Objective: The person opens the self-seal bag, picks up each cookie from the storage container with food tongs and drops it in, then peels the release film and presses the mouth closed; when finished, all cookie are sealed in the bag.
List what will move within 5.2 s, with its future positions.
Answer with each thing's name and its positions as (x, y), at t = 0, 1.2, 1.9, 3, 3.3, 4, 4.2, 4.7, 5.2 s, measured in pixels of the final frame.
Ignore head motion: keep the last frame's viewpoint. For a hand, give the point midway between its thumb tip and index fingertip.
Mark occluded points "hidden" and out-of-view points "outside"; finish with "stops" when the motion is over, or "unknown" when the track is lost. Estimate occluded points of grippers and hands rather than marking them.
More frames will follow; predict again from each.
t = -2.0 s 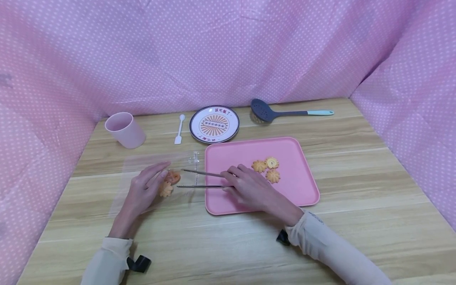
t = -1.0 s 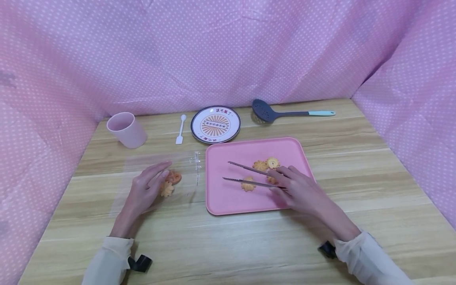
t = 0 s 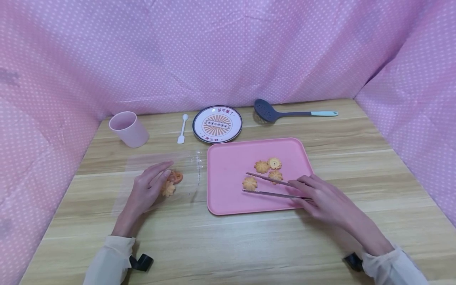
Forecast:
metal food tongs: (276, 188) (280, 190) (280, 190) (270, 184) (263, 181) (244, 176) (238, 176) (228, 175) (218, 176)
flower-shaped cookie: (250, 184) (250, 183) (249, 183) (240, 180) (233, 177) (214, 174) (209, 173) (199, 173) (188, 175)
right hand: (291, 194) (295, 196) (292, 195) (285, 190) (277, 186) (257, 181) (251, 180) (239, 179) (227, 179)

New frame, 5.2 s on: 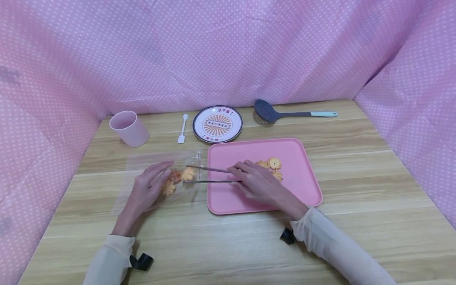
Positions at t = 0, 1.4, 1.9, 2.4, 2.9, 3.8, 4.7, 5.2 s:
metal food tongs: (218, 176) (204, 177) (206, 177) (220, 175) (233, 174) (266, 172) (287, 174) (290, 175)
flower-shaped cookie: (188, 174) (172, 177) stops
right hand: (227, 179) (207, 181) (211, 180) (227, 179) (242, 178) (278, 178) (300, 182) (304, 182)

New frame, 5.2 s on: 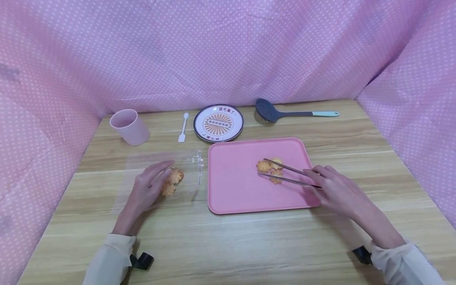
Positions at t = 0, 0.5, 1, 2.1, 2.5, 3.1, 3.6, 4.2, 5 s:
metal food tongs: (291, 175) (292, 175) (292, 175) (268, 172) (258, 172) (241, 174) (226, 174) (207, 179) (200, 181)
golden swirl cookie: (263, 166) (263, 166) (262, 167) (239, 167) (229, 167) (212, 171) (196, 173) (177, 179) (167, 183)
right hand: (305, 182) (307, 182) (306, 182) (282, 178) (270, 177) (254, 177) (236, 178) (218, 181) (206, 183)

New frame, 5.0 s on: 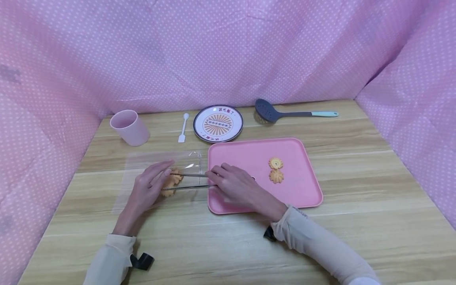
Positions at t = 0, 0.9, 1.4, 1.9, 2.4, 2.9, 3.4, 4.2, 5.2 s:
metal food tongs: (199, 181) (222, 178) (246, 173) (271, 171) (294, 169) (306, 171) (310, 173) (304, 174) (299, 175)
right hand: (206, 183) (231, 181) (259, 178) (286, 178) (309, 179) (320, 180) (325, 182) (319, 183) (314, 182)

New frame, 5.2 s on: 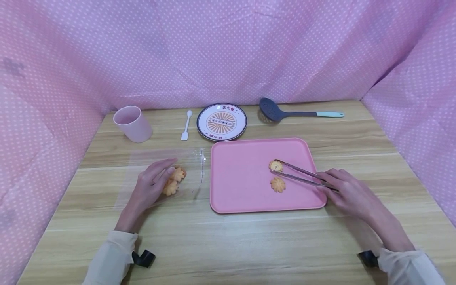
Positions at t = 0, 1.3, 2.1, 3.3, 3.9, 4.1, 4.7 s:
metal food tongs: (304, 176) (272, 170) (250, 168) (219, 175) (209, 176) stops
pale round cookie: (276, 166) (244, 163) (222, 164) (189, 173) (177, 175) (174, 175) hidden
right hand: (319, 184) (285, 175) (263, 173) (228, 178) (213, 179) stops

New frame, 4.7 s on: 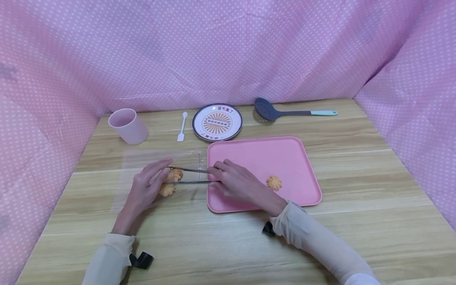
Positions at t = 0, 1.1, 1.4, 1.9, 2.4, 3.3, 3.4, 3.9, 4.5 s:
metal food tongs: (202, 177) (248, 170) (265, 172) (286, 180) (300, 188) (306, 191) (306, 191) (304, 190) (298, 187)
right hand: (208, 180) (261, 175) (279, 179) (303, 188) (318, 197) (323, 201) (323, 201) (321, 199) (314, 194)

